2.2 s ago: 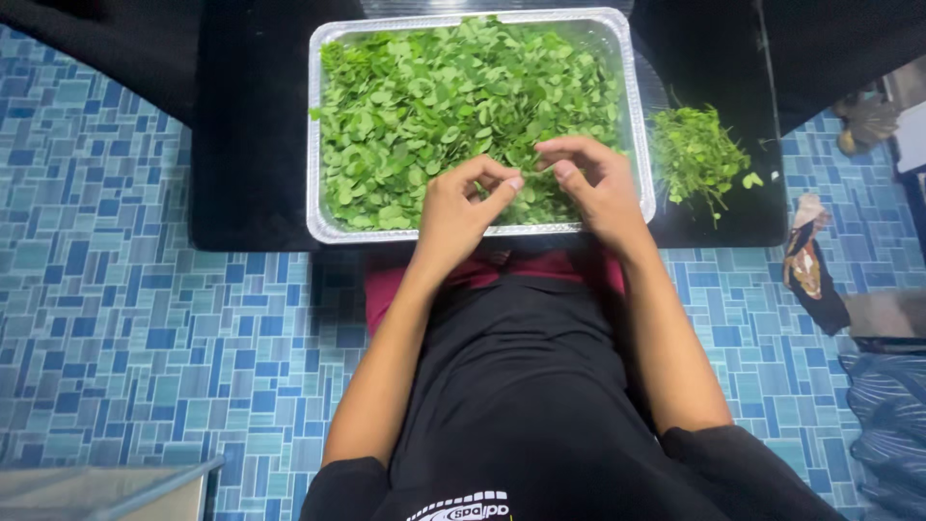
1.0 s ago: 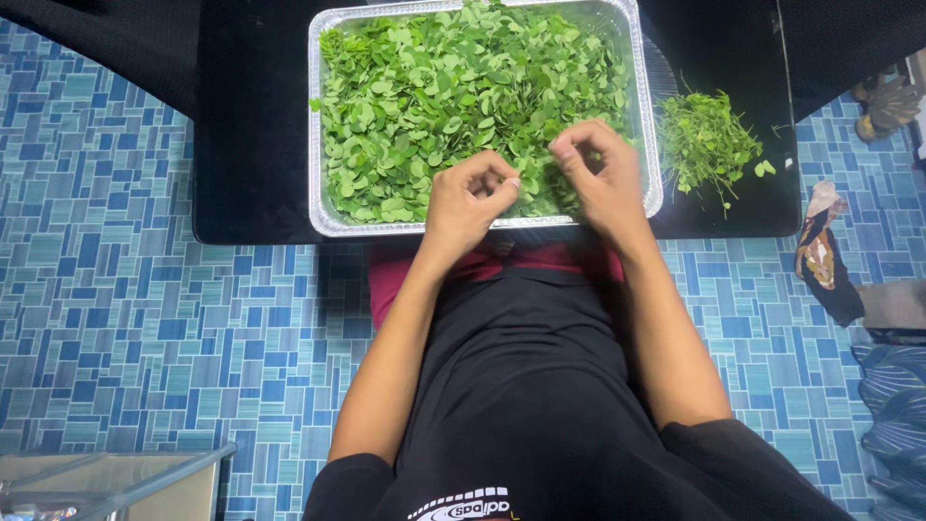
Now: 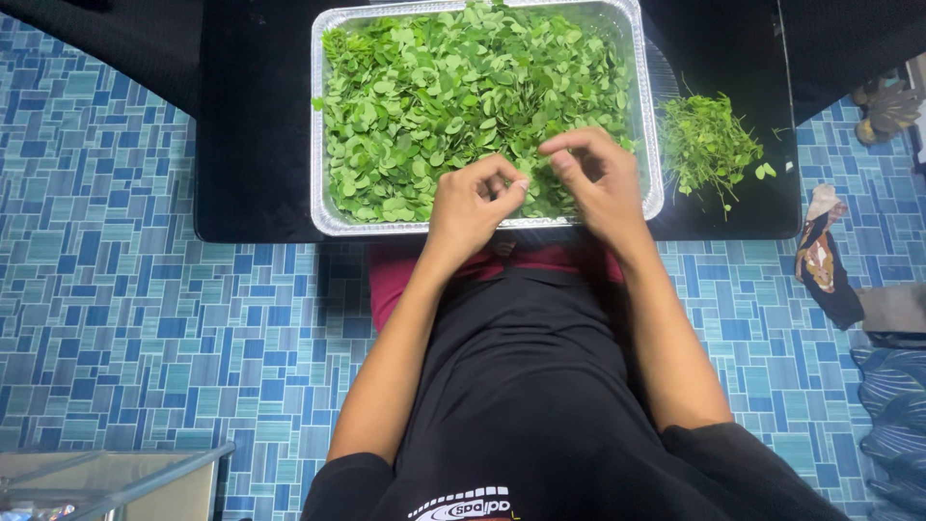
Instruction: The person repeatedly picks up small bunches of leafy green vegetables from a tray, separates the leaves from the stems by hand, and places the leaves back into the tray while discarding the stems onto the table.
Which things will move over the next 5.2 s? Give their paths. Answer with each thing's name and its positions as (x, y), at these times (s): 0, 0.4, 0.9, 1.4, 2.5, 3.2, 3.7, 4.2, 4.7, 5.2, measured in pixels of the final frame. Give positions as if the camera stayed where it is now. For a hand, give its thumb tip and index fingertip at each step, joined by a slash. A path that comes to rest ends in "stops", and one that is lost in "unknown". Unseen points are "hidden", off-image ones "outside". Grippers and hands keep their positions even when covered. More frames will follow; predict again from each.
small leafy green sprig: hidden hidden hidden (619, 83) (535, 144) (529, 154) (529, 161) (528, 172) (525, 174) (534, 167)
left hand: (523, 184)/(518, 186) (525, 179)/(523, 176) (524, 175)/(521, 174) (525, 176)/(521, 175) (518, 168)/(511, 164) (504, 155)/(508, 157) (523, 175)/(519, 144) (522, 179)/(521, 169) (515, 179)/(510, 172) (527, 176)/(522, 168)
right hand: (551, 157)/(547, 148) (553, 157)/(555, 150) (758, 70)/(756, 51) (616, 91)/(620, 74) (537, 153)/(533, 140) (543, 157)/(534, 124) (537, 168)/(532, 130) (531, 180)/(516, 132) (536, 182)/(527, 141) (546, 168)/(546, 143)

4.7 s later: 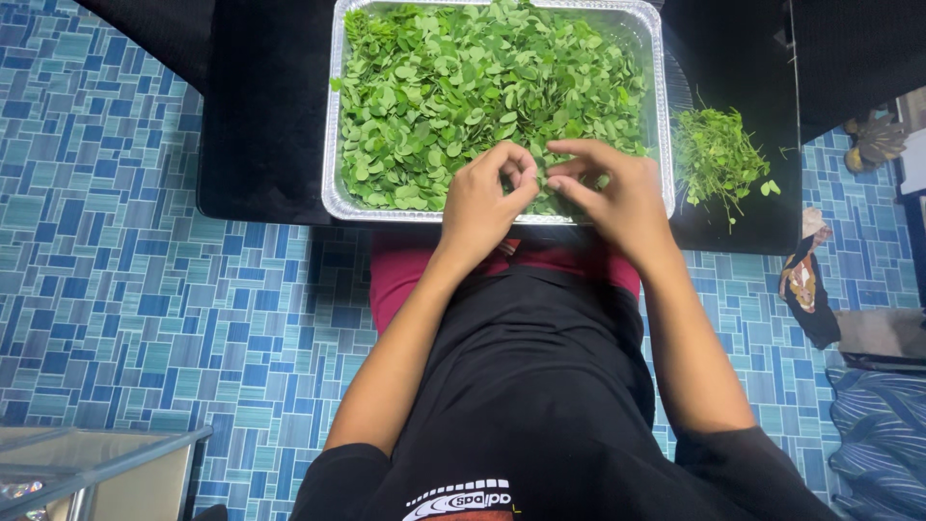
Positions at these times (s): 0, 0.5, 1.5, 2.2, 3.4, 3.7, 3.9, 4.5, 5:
small leafy green sprig: (544, 174) (553, 167) (548, 176) (709, 124) hidden hidden hidden hidden hidden
small leafy green sprig: hidden hidden hidden hidden hidden hidden (614, 87) (559, 167) (556, 172)
left hand: (533, 178)/(528, 170) (546, 175)/(541, 167) (546, 175)/(539, 172) (509, 156)/(506, 126) (533, 173)/(533, 161) (531, 167)/(531, 155) (529, 168)/(531, 158) (540, 174)/(539, 168) (547, 186)/(540, 165)
right hand: (555, 182)/(550, 140) (565, 169)/(567, 145) (555, 180)/(560, 170) (718, 128)/(715, 123) (607, 121)/(601, 107) (627, 91)/(627, 73) (619, 93)/(621, 79) (578, 164)/(581, 155) (569, 171)/(570, 163)

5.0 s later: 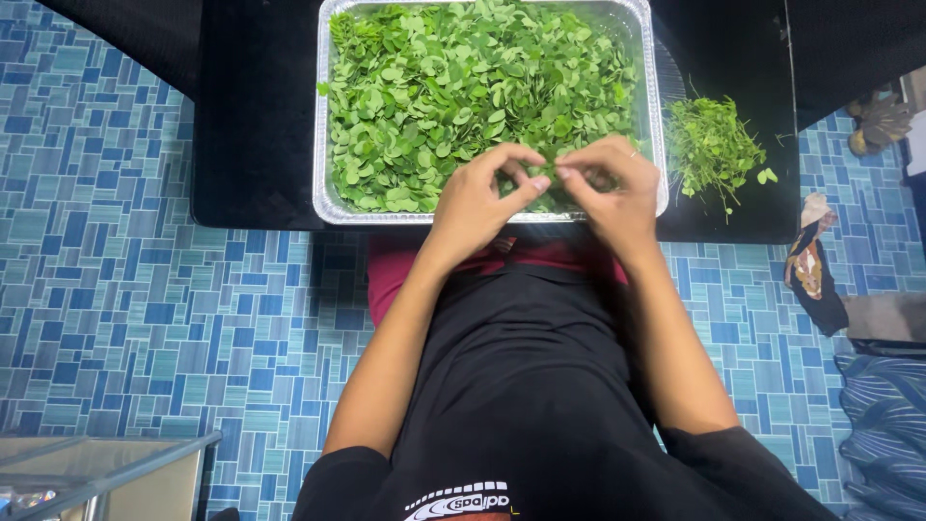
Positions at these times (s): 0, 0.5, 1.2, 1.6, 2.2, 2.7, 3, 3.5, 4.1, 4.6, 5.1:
small leafy green sprig: hidden hidden (625, 86) (610, 104) (561, 150) (548, 153) (539, 153) (586, 160) (564, 166) (573, 182) (779, 90)
left hand: (542, 185)/(534, 164) (526, 175)/(519, 149) (519, 170)/(515, 149) (522, 173)/(523, 155) (513, 174)/(535, 151) (547, 189)/(534, 171) (539, 180)/(529, 168) (526, 169)/(523, 168) (528, 176)/(525, 176) (537, 186)/(530, 183) (533, 178)/(529, 177)
right hand: (564, 169)/(564, 161) (679, 138)/(682, 135) (620, 99)/(632, 85) (620, 106)/(626, 100) (591, 128)/(584, 122) (573, 132)/(574, 123) (560, 143)/(565, 136) (603, 153)/(599, 143) (566, 186)/(559, 144) (559, 185)/(555, 170) (757, 98)/(766, 88)

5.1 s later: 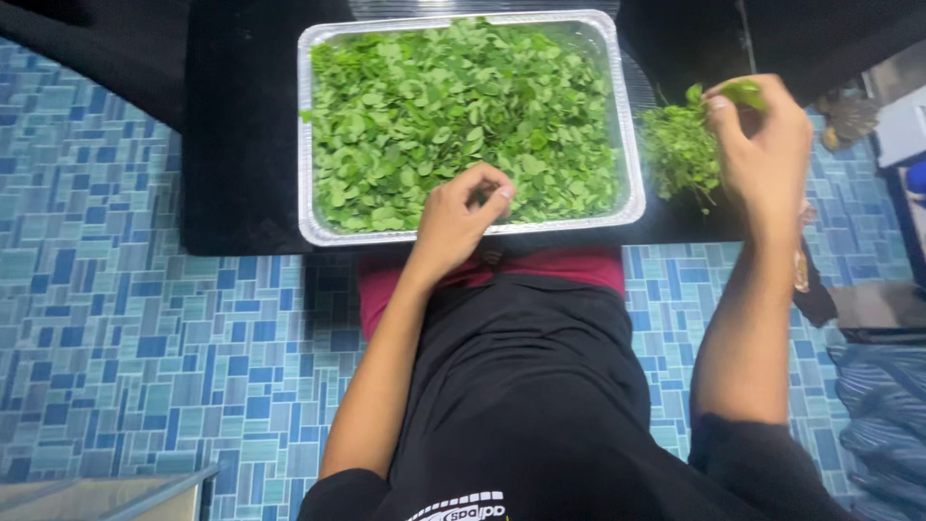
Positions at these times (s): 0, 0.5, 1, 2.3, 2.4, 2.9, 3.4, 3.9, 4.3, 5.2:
small leafy green sprig: hidden hidden hidden (501, 44) (507, 37) (504, 168) (506, 174) (516, 172) (523, 169) (526, 168)
left hand: (510, 190)/(507, 190) (499, 182)/(500, 188) (484, 176)/(493, 185) (484, 177)/(494, 182) (484, 177)/(492, 180) (499, 179)/(496, 174) (489, 174)/(495, 177) (490, 173)/(495, 179) (491, 176)/(493, 176) (503, 184)/(505, 189)
right hand: (712, 101)/(720, 91) (659, 113)/(653, 90) (499, 53)/(492, 35) (504, 46)/(509, 36) (508, 30)/(513, 21) (514, 171)/(513, 155) (516, 190)/(512, 166) (528, 166)/(523, 157) (535, 160)/(536, 151) (541, 158)/(533, 160)

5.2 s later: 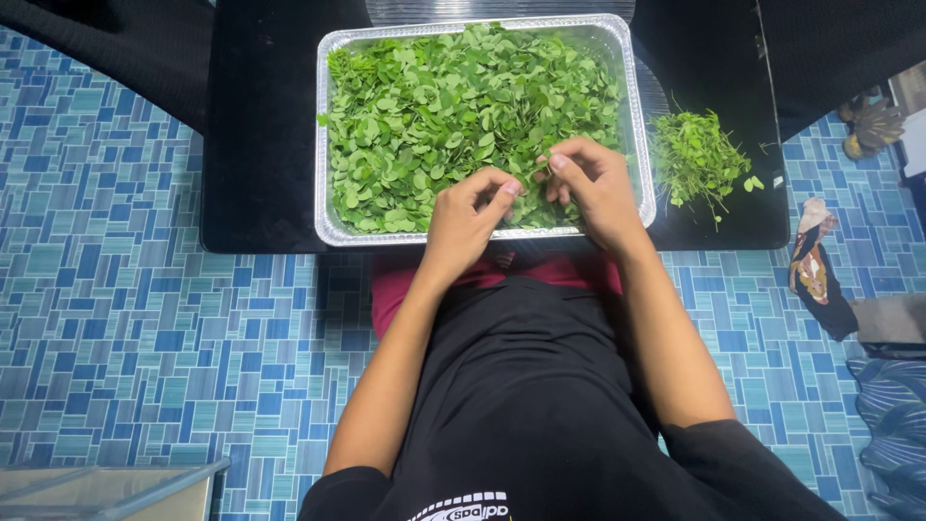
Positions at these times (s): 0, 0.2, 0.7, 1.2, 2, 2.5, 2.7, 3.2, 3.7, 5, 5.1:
small leafy green sprig: (537, 169) (538, 170) (550, 158) (531, 173) (533, 175) (536, 173) (564, 151) (527, 180) stops
left hand: (513, 185)/(516, 190) (516, 190)/(519, 194) (519, 190)/(507, 171) (519, 193)/(516, 190) (527, 197)/(520, 193) (531, 203)/(519, 206) (532, 206)/(521, 205) (523, 196)/(520, 176) (518, 193)/(507, 198) (517, 190)/(513, 190) (513, 189)/(511, 187)
right hand: (552, 159)/(545, 161) (554, 157)/(547, 160) (564, 149)/(554, 155) (546, 165)/(540, 168) (546, 171)/(537, 170) (548, 167)/(542, 168) (572, 146)/(563, 150) (538, 183)/(532, 178) stops

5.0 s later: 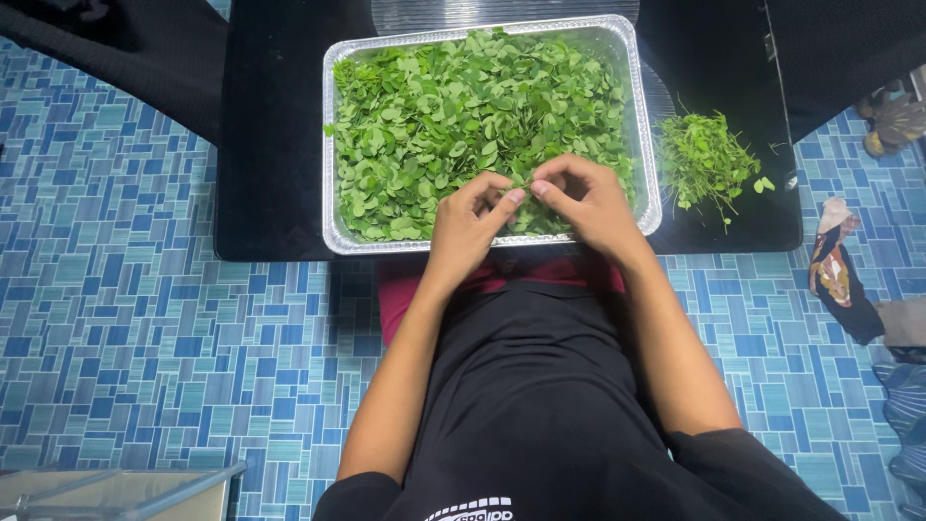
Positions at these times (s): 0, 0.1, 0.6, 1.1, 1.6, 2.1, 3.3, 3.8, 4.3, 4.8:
small leafy green sprig: (525, 185) (525, 185) (526, 185) (554, 172) (533, 190) (533, 186) (523, 187) (530, 181) (523, 183) (532, 180)
left hand: (519, 193)/(516, 193) (516, 192)/(514, 190) (509, 186)/(509, 185) (505, 181)/(508, 184) (523, 199)/(519, 187) (517, 194)/(513, 192) stops
right hand: (536, 187)/(536, 182) (537, 187)/(537, 182) (538, 185)/(540, 182) (557, 167)/(557, 169) (539, 186)/(541, 185) (541, 183)/(544, 182) (531, 195)/(524, 179) (541, 181)/(541, 173) (531, 191)/(527, 171) (539, 179)/(541, 178)

